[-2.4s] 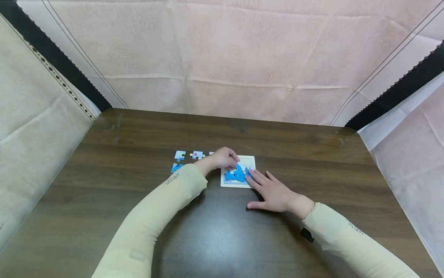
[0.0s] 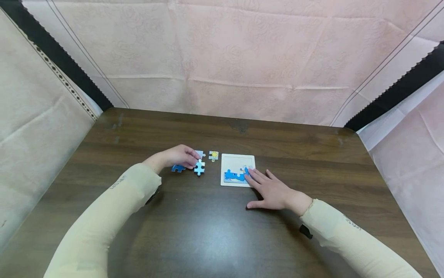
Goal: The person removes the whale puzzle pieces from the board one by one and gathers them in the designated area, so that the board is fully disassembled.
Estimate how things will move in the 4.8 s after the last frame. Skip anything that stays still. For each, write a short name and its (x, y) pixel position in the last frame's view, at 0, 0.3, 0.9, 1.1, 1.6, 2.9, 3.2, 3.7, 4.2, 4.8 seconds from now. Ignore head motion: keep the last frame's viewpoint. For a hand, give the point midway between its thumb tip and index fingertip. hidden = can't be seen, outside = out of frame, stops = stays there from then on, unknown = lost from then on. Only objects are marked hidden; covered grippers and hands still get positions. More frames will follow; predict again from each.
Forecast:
whale tail puzzle piece: (247, 169) (247, 169) (247, 169) (247, 169) (247, 169) (247, 169) (247, 169) (248, 170) (244, 165) (229, 158)
left hand: (197, 161) (195, 163) (193, 161) (193, 158) (217, 157) (241, 165) (243, 165) (244, 167) (241, 161) (224, 155)

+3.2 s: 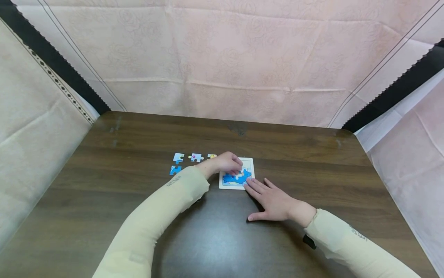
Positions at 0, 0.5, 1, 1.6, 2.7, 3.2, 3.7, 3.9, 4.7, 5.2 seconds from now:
whale tail puzzle piece: (246, 172) (246, 172) (243, 168) (228, 161) (211, 170) (211, 172) stops
left hand: (241, 168) (243, 169) (239, 163) (222, 157) (205, 167) (205, 168) (213, 167) (220, 168) (227, 171) (228, 174)

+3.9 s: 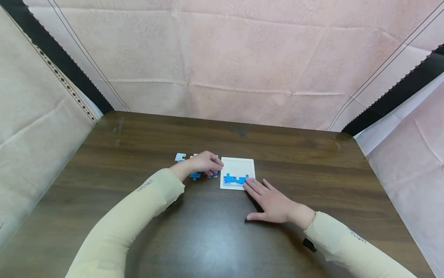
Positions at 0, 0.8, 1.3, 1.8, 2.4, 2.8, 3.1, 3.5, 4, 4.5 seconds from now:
blue whale chin corner puzzle piece: (228, 180) (228, 180) (228, 180) (229, 180) (230, 180) (229, 178) (222, 172) (211, 170) (200, 174) (188, 178)
left hand: (221, 168) (229, 172) (229, 174) (229, 175) (230, 176) (227, 172) (221, 168) (209, 166) (197, 169) (186, 173)

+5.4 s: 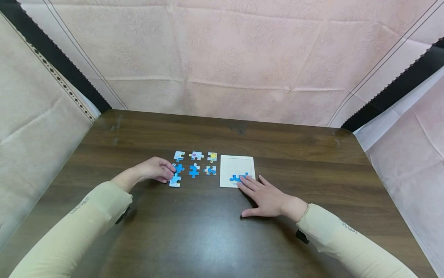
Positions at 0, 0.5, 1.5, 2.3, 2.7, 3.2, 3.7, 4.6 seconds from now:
blue whale belly edge puzzle piece: (236, 179) (236, 179) (236, 179) (236, 179) (236, 179) (239, 179) (239, 179) (226, 172)
left hand: (172, 175) (174, 171) (225, 173) (232, 176) (235, 176) (235, 177) (235, 178) (221, 170)
right hand: (238, 199) (238, 199) (247, 197) unknown

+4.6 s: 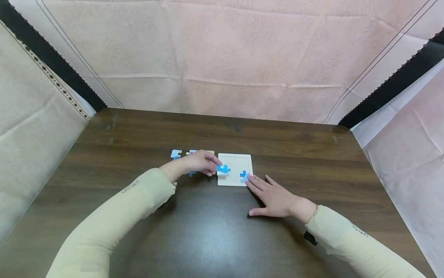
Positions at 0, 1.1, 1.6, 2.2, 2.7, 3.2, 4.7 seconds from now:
blue whale belly edge puzzle piece: (223, 170) (196, 179) (190, 182) stops
left hand: (218, 168) (190, 177) (185, 178) (188, 174) (216, 170) (235, 170) (243, 170)

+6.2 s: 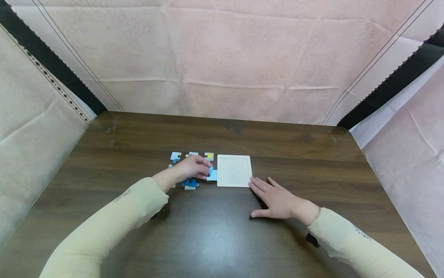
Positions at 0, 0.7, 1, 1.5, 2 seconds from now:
light blue corner puzzle piece: (212, 175) (209, 182) stops

